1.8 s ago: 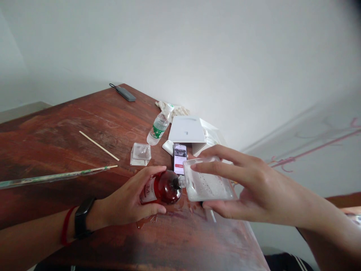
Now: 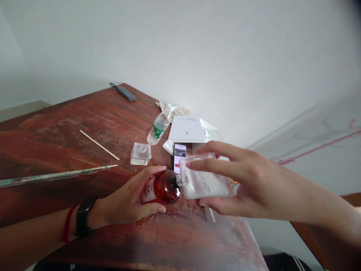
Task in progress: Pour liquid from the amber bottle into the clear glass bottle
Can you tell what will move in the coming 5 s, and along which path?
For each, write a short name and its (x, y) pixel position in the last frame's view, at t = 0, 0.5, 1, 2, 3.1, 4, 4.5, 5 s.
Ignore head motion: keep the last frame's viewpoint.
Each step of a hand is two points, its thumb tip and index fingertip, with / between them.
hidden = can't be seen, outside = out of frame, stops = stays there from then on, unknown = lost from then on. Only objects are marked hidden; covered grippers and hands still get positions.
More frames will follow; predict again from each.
amber bottle: (161, 187) (162, 188) (162, 188) (160, 182) (154, 174) stops
clear square glass bottle: (204, 177) (203, 177) (203, 176) (200, 179) (176, 178) stops
left hand: (161, 207)/(166, 170) (161, 207)/(166, 170) (162, 207)/(167, 170) (161, 199)/(162, 164) (157, 177)/(150, 152) (159, 178)/(148, 148) (156, 177)/(148, 150) (156, 181)/(149, 151)
right hand: (202, 201)/(186, 172) (201, 201)/(184, 171) (202, 202)/(184, 171) (201, 191)/(202, 165) (174, 191)/(176, 166) (173, 191)/(175, 167) (174, 191)/(175, 167) (173, 188)/(177, 167)

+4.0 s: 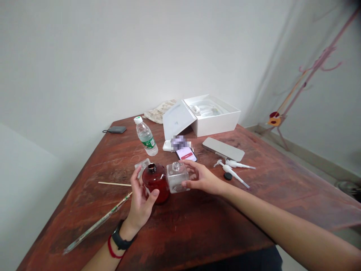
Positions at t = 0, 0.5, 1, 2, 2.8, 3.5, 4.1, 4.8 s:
amber bottle: (156, 184) (156, 185) (157, 186) (152, 181) (160, 184) (160, 184) (164, 188) (166, 192)
clear square glass bottle: (178, 177) (177, 177) (178, 175) (174, 177) (178, 175) (175, 173) (170, 168) (170, 168)
left hand: (157, 187)/(140, 167) (156, 187)/(143, 168) (159, 190)/(143, 168) (156, 190)/(137, 167) (164, 198)/(143, 170) (161, 194)/(146, 170) (165, 196)/(150, 170) (168, 203)/(157, 171)
right hand: (181, 188)/(177, 164) (181, 188)/(177, 164) (180, 185)/(179, 163) (180, 188)/(178, 170) (182, 185)/(180, 170) (181, 182)/(184, 178) (179, 184)/(187, 187) (179, 184)/(188, 188)

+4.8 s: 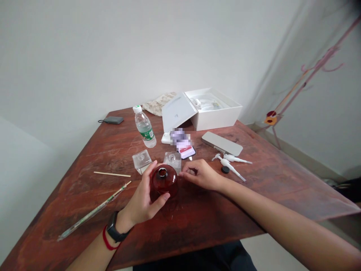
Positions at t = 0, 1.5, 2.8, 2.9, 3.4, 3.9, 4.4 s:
left hand: (166, 192)/(156, 162) (143, 171)/(151, 172) (149, 168)/(129, 150) (148, 167)/(129, 149) (148, 166)/(133, 150) (149, 166)/(135, 151) (149, 167)/(140, 154)
right hand: (178, 175)/(186, 179) (178, 179)/(190, 185) (180, 177)/(178, 176) (180, 177)/(175, 172) (179, 177)/(172, 167) (180, 177)/(173, 172) (181, 179)/(176, 178)

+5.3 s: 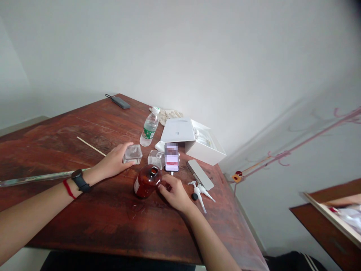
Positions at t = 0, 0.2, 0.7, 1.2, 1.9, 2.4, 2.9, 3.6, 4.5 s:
right hand: (159, 186)/(155, 187) (160, 186)/(156, 189) (161, 188)/(156, 191) (160, 188)/(155, 191) (159, 188)/(154, 191) (159, 188)/(155, 192) (159, 188)/(155, 192) (164, 176)/(162, 192) (162, 178)/(163, 192)

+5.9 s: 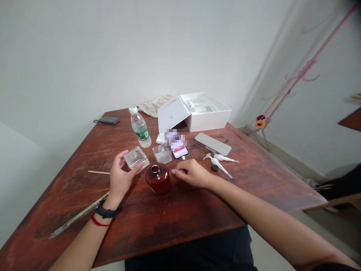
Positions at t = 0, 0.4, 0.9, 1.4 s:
clear square glass bottle: (136, 160) (139, 161) (134, 159) (156, 137)
left hand: (142, 162)/(129, 152) (146, 164)/(132, 152) (141, 162)/(127, 146) (163, 139)/(150, 126)
right hand: (172, 172)/(178, 179) (172, 172)/(178, 179) (173, 170)/(175, 174) (181, 156)/(176, 146)

